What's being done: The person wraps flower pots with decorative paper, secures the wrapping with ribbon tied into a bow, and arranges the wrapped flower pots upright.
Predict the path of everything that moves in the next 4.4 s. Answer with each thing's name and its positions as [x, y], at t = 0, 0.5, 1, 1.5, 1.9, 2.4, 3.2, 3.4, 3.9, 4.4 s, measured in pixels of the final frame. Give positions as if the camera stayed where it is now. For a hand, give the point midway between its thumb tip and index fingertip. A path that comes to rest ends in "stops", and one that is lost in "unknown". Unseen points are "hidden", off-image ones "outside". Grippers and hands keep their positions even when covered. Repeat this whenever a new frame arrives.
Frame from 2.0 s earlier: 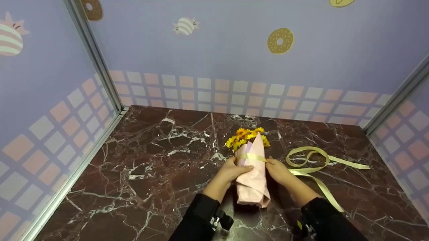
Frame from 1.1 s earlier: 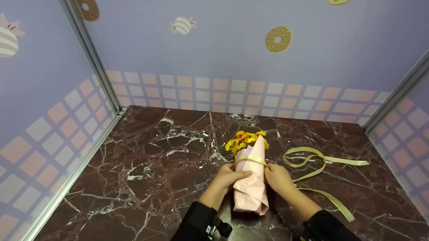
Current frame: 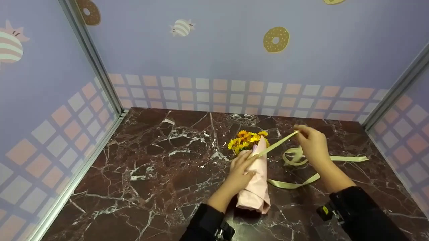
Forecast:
pale yellow satin ribbon: [288, 153] [282, 169] [294, 164] [279, 169] [275, 166] [272, 164] [285, 159] [286, 159] [296, 159] [295, 159]
right hand: [292, 127] [279, 160] [271, 177] [273, 161] [272, 152] [255, 142] [247, 153] [247, 153] [254, 150] [253, 155]

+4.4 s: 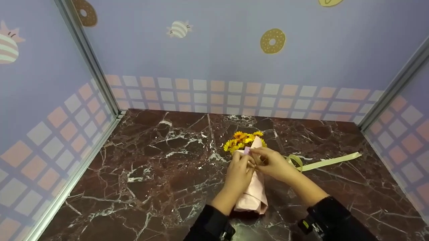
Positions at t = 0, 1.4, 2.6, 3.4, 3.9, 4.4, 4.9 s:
pale yellow satin ribbon: [292, 160] [290, 163] [255, 162] [253, 165] [253, 164] [252, 161] [251, 161]
left hand: [251, 163] [244, 158] [245, 158] [237, 151] [232, 151] [231, 150] [228, 146]
right hand: [250, 156] [246, 153] [255, 158] [261, 164] [264, 162] [271, 153] [258, 165]

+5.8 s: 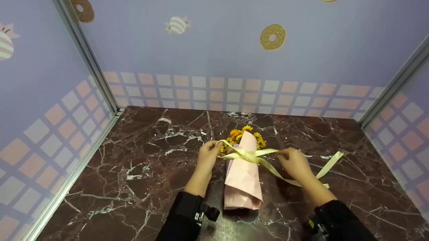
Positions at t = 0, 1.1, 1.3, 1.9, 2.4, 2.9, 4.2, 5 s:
left hand: [221, 141] [210, 137] [207, 135] [192, 135] [183, 138] [177, 138] [159, 144] [148, 142]
right hand: [276, 153] [269, 157] [272, 157] [279, 157] [280, 153] [281, 151] [286, 154] [289, 154]

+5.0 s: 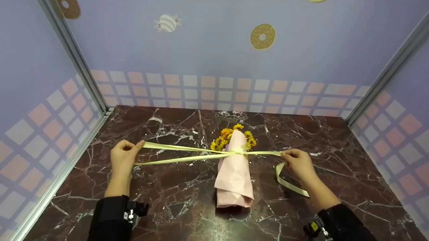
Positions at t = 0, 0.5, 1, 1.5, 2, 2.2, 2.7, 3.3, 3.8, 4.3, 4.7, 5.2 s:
left hand: [138, 142] [128, 144] [123, 142] [181, 146] [230, 157] [226, 154] [218, 159] [215, 164] [217, 163] [218, 154] stops
right hand: [279, 152] [280, 152] [283, 151] [263, 159] [248, 151] [249, 151] [248, 157] [245, 159] [244, 158] [243, 152] stops

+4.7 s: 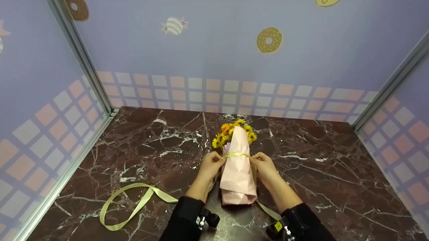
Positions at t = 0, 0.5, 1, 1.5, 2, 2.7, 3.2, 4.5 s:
left hand: [222, 158] [219, 158] [219, 159] [218, 161] [219, 164] [218, 164] [215, 170] [235, 130]

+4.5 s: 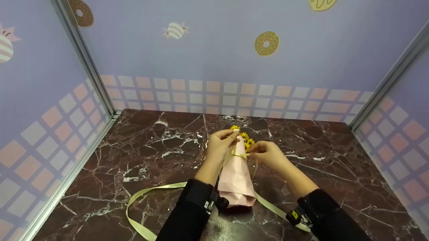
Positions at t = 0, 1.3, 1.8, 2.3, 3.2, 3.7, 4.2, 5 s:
right hand: [247, 151] [263, 134] [238, 140] [237, 143] [242, 146] [240, 150] [243, 147] [253, 146]

